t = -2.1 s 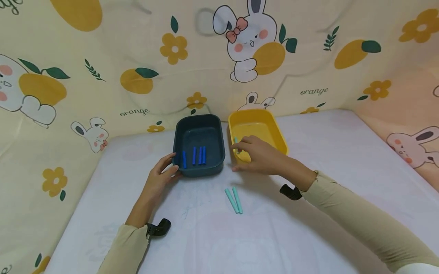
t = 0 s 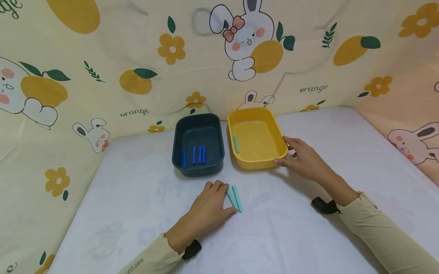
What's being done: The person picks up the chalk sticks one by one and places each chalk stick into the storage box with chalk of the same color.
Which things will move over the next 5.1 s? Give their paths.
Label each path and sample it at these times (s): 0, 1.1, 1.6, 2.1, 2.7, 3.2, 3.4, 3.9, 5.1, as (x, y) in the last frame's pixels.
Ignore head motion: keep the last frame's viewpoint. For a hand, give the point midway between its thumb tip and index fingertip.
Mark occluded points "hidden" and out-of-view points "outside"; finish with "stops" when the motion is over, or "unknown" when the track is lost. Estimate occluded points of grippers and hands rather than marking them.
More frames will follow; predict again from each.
mint green chalk stick: (232, 199) (218, 193) (216, 188) (219, 179) (223, 161) (228, 150) (230, 147) (239, 142) (247, 140)
left hand: (236, 198) (225, 192) (223, 186) (225, 180) (229, 160) (233, 150) (236, 147) (245, 143) (254, 141)

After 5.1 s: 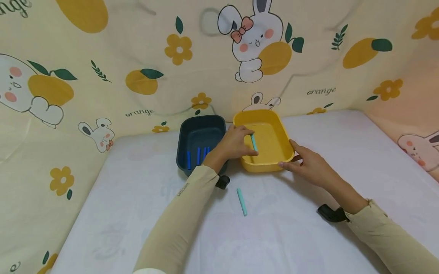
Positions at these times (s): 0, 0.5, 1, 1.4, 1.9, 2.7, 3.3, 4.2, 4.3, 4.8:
mint green chalk stick: (254, 142) (253, 147) (252, 149) (251, 151) (243, 153) stops
left hand: (260, 143) (261, 148) (259, 149) (257, 152) (259, 145) (252, 167) (243, 191) (244, 202) stops

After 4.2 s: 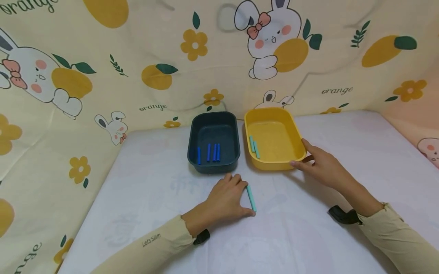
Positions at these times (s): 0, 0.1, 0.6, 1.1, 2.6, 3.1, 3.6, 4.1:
mint green chalk stick: (251, 198) (251, 198) (251, 197) (253, 194) (265, 149) (264, 139) (269, 138) (274, 139)
left hand: (254, 199) (254, 199) (253, 198) (256, 194) (268, 150) (269, 139) (272, 138) (278, 139)

